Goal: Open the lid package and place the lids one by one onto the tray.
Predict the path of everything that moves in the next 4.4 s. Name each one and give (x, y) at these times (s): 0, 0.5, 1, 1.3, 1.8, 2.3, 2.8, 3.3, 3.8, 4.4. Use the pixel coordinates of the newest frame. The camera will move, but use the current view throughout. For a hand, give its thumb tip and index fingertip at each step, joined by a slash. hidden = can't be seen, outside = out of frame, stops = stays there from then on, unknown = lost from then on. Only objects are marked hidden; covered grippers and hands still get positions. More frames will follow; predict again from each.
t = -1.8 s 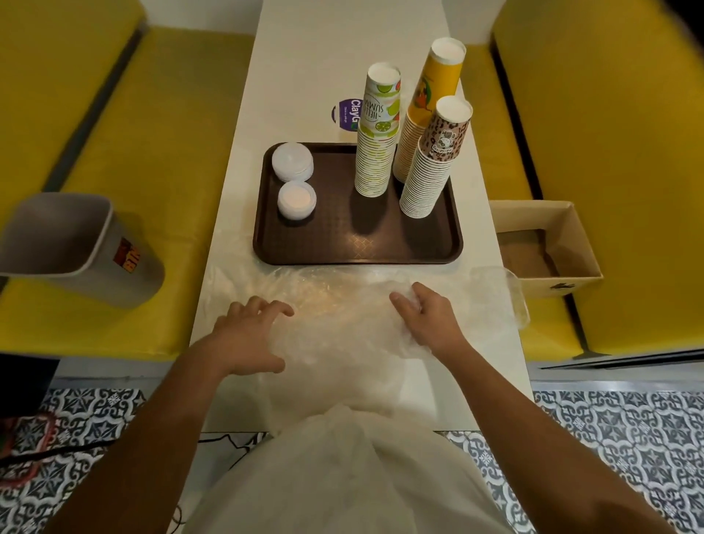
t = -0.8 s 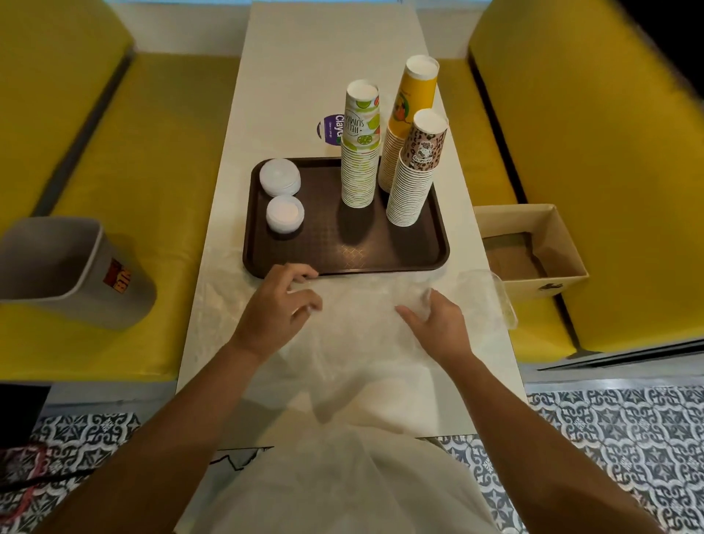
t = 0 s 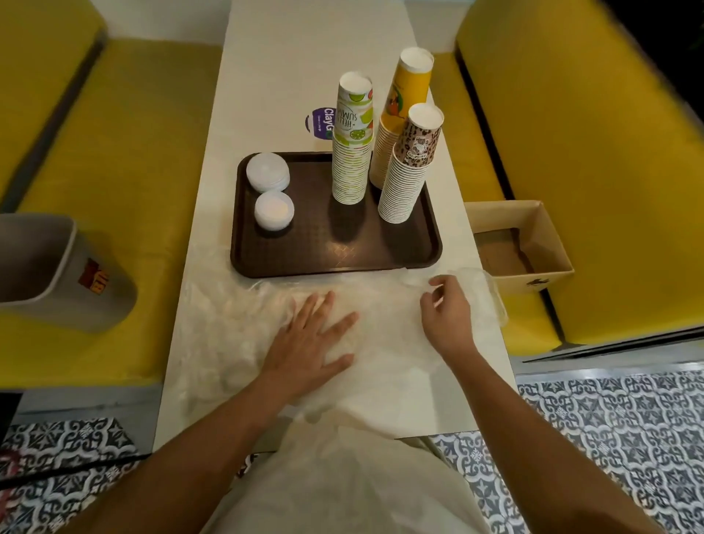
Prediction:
clear plastic bag: (368, 328) (356, 331) (356, 334) (365, 333) (373, 333) (365, 336) (368, 335) (362, 334) (353, 338) (353, 338)
left hand: (353, 353)/(354, 310) (339, 338)/(336, 304) (345, 348)/(337, 301) (347, 348)/(337, 299) (341, 348)/(333, 305) (348, 349)/(337, 300) (347, 350)/(336, 300) (344, 338)/(334, 321) (361, 309)/(349, 302) (348, 215)/(348, 221)
right hand: (426, 292)/(430, 285) (359, 316)/(357, 294) (368, 324)/(375, 287) (400, 320)/(408, 285) (330, 337)/(334, 300) (391, 324)/(399, 287) (425, 321)/(437, 285) (422, 318)/(426, 289) (420, 310)/(411, 291) (491, 175)/(493, 160)

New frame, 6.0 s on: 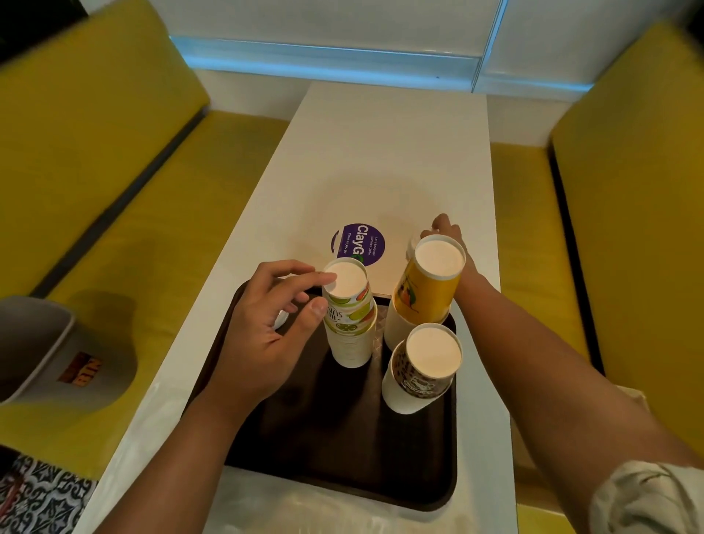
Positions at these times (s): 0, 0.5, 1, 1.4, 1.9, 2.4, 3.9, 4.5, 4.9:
clear plastic lid wrapper: hidden (472, 288) (536, 521) outside (223, 508) outside (270, 450) (283, 453) (268, 478)
stack of white lids: hidden (474, 280) (564, 501) outside (225, 499) (258, 531) (358, 498) (345, 493) (340, 488)
left hand: (320, 298)/(328, 277) (307, 312)/(302, 268) (286, 512)/(296, 473) (282, 523)/(286, 510) (215, 466)/(227, 447) (223, 513)/(269, 451) (40, 399)/(56, 339) (242, 491)/(242, 481) (194, 430)/(169, 465)

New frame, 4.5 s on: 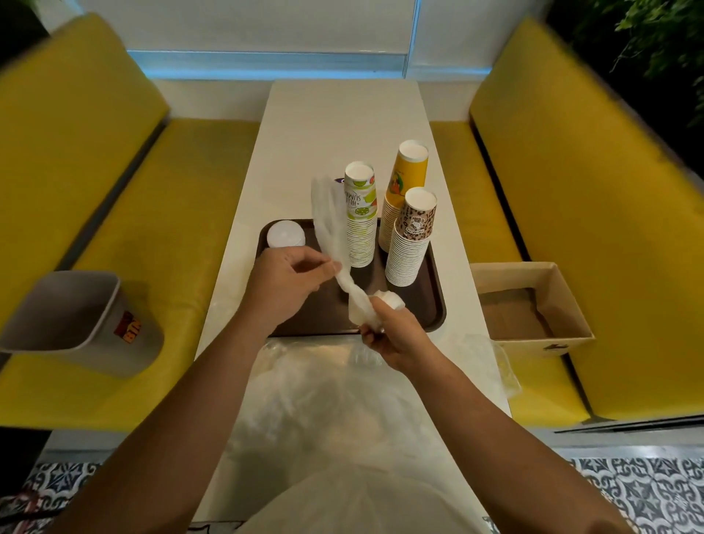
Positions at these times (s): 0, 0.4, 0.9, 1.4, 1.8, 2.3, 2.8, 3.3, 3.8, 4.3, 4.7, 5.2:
clear plastic lid wrapper: (345, 270) (340, 284) (363, 295) (355, 285) (351, 259) (336, 263) (327, 269) (353, 219) (345, 240) (350, 245) (358, 235) (333, 231)
stack of white lids: (382, 308) (377, 311) (372, 310) (377, 310) (360, 307) (357, 303) (364, 321) (368, 279) (358, 254) (355, 254) (385, 237) (329, 244)
left hand: (338, 262)/(336, 260) (306, 232)/(308, 232) (368, 291)/(361, 258) (323, 242)/(312, 248) (345, 259)/(346, 267) (329, 239)/(335, 236) (260, 161)/(244, 148) (345, 263)/(342, 252) (352, 251)/(347, 244) (341, 250)/(341, 229) (356, 284)/(344, 282) (360, 248)/(324, 226)
right hand: (363, 301)/(374, 303) (356, 307)/(381, 300) (361, 294)/(357, 297) (362, 294)/(369, 296) (358, 285)/(374, 297) (347, 308)/(352, 288) (356, 328)/(356, 308) (367, 269)/(362, 248) (376, 245)/(359, 241) (355, 284)/(346, 259) (382, 241)/(365, 233) (374, 261)/(368, 239)

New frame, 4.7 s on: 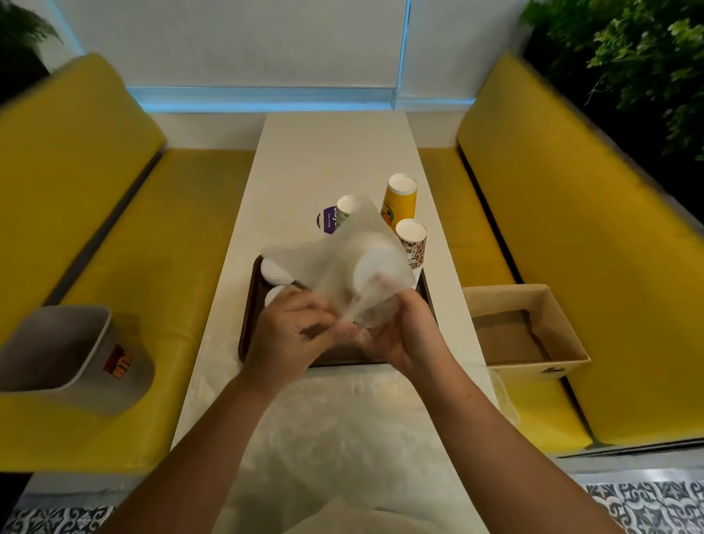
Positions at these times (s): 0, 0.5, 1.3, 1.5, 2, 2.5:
clear plastic lid wrapper: (350, 270) (325, 266) (331, 296) (321, 297) stops
stack of white lids: (376, 271) (322, 279) (312, 294) (304, 290) stops
left hand: (349, 319)/(337, 317) (352, 283)/(316, 261) (333, 294)/(307, 272) (322, 288)/(291, 261) (296, 296)/(300, 267) (297, 296)/(302, 274)
right hand: (373, 276)/(357, 267) (366, 295)/(360, 273) (351, 276)/(352, 274) (331, 308)/(340, 312) (345, 272)/(346, 285) (332, 279)/(335, 246)

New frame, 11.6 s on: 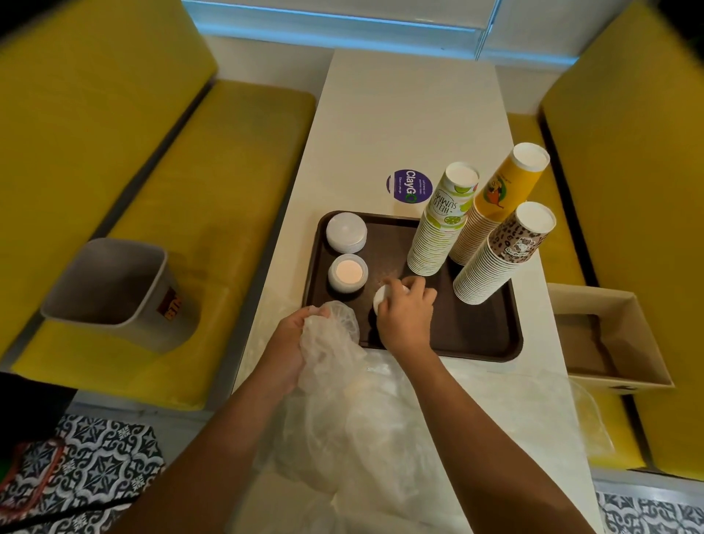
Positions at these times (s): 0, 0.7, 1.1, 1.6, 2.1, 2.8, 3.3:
clear plastic lid wrapper: (330, 350) (334, 343) (354, 331) (379, 316) (416, 342) (477, 404) (464, 407)
left hand: (319, 311)/(329, 318) (332, 298)/(341, 308) unknown
right hand: (388, 300)/(390, 283) (369, 305)/(382, 286) (375, 291)/(378, 270) (432, 301)/(432, 289) (477, 333)/(468, 339) (554, 347)/(531, 352) (564, 365)/(547, 342)

